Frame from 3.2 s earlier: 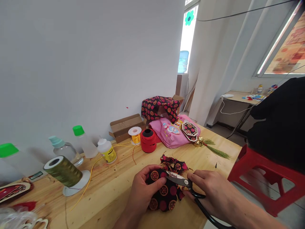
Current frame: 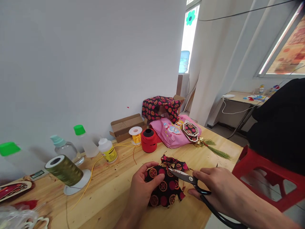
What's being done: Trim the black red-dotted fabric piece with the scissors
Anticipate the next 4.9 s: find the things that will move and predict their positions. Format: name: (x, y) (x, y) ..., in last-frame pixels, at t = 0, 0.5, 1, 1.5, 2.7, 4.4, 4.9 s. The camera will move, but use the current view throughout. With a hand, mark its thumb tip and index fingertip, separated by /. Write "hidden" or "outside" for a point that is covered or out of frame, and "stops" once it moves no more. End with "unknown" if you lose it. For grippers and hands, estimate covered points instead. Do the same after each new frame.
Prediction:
black-handled scissors: (195, 183) (193, 183) (188, 183) (205, 180) (189, 180) hidden (197, 212)
black red-dotted fabric piece: (160, 186) (160, 185) (159, 185) (160, 185) (151, 174) (158, 178) (160, 179)
left hand: (164, 172)/(157, 164) (164, 172)/(156, 164) (162, 170)/(154, 164) (165, 171)/(156, 163) (151, 170)/(153, 161) (164, 173)/(147, 152) (166, 175)/(150, 153)
right hand: (191, 187)/(195, 186) (190, 187)/(194, 187) (193, 186)/(186, 182) (192, 179)/(196, 187) (176, 173)/(176, 167) unknown

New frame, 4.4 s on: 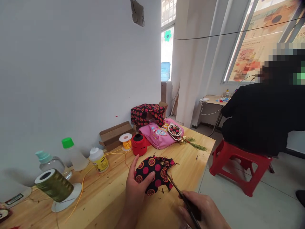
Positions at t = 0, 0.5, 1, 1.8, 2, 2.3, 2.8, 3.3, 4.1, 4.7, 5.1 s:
black-handled scissors: hidden (182, 195) (182, 194) (182, 186) (185, 189) (186, 196) (185, 189) (180, 187) (179, 187) (179, 185) (187, 191)

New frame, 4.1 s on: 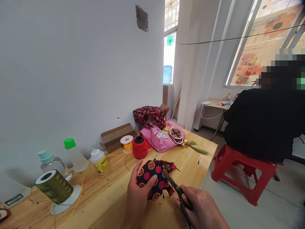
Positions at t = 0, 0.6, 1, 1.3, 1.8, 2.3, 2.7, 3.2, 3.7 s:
black-handled scissors: (180, 192) (180, 191) (188, 197) (189, 197) (184, 193) (183, 192) stops
right hand: (177, 197)/(180, 203) (178, 194)/(179, 198) (184, 204)/(183, 200) (186, 209)/(184, 196) (181, 197)/(186, 205) (180, 197)/(184, 206) (180, 197)/(185, 206) (180, 197)/(185, 204) (179, 196)/(184, 203)

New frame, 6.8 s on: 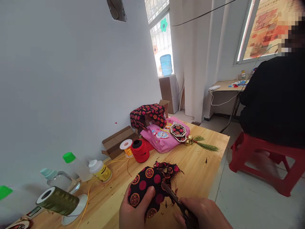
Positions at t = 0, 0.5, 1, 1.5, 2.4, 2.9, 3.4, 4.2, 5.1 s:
black-handled scissors: (181, 206) (179, 201) (179, 201) (180, 200) (188, 198) (184, 203) (183, 207) (186, 202) (190, 197)
left hand: (153, 185)/(142, 179) (154, 189)/(143, 181) (152, 188)/(142, 182) (154, 189)/(142, 181) (154, 185)/(143, 174) (147, 187)/(144, 179) (149, 186)/(143, 174) (153, 185)/(138, 172) (152, 186)/(138, 171)
right hand: (180, 213)/(185, 222) (177, 205)/(177, 205) (178, 205)/(179, 208) (180, 203)/(182, 210) (182, 211)/(190, 210) (202, 221)/(186, 210) (179, 221)/(184, 214) (183, 214)/(189, 212) (189, 207)/(190, 201)

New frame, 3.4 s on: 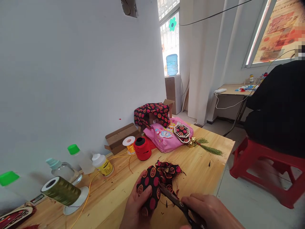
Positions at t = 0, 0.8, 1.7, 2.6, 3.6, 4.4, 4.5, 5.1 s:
black-handled scissors: (184, 208) (187, 203) (192, 199) (195, 202) (196, 200) (183, 192) (183, 193) (185, 203)
black red-dotted fabric piece: (149, 189) (150, 188) (152, 190) (151, 190) (148, 197) (155, 203) (155, 203) (147, 187)
left hand: (150, 184)/(145, 172) (155, 183)/(140, 169) (155, 184)/(140, 168) (156, 185)/(149, 174) (152, 187)/(153, 179) (156, 196)/(159, 181) (157, 197)/(161, 182) (155, 185)/(134, 169)
right hand: (180, 222)/(186, 216) (184, 216)/(190, 214) (190, 208)/(192, 203) (199, 227)/(190, 202) (189, 208)/(182, 197) (172, 195)/(164, 186) (172, 195)/(165, 184) (179, 214)/(177, 200)

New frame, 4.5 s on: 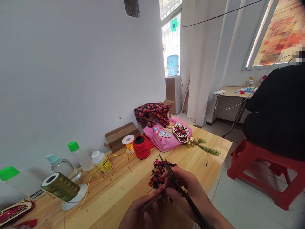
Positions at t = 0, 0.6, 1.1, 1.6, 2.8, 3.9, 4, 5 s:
black-handled scissors: (180, 190) (181, 200) (180, 198) (180, 197) (179, 184) (174, 180) (176, 179) (178, 184)
black red-dotted fabric piece: (152, 200) (145, 184) (146, 185) (146, 185) (153, 189) (145, 195) (141, 198) (131, 193)
left hand: (155, 194)/(159, 180) (153, 182)/(133, 166) (153, 182)/(137, 169) (154, 183)/(138, 170) (159, 190)/(147, 170) (147, 185)/(148, 173) (145, 186)/(147, 176) (141, 191)/(134, 200)
right hand: (169, 192)/(162, 181) (175, 211)/(174, 197) (177, 203)/(177, 199) (176, 202)/(178, 198) (164, 185)/(166, 176) (162, 185)/(162, 175) (165, 184)/(165, 174) (192, 201)/(166, 186)

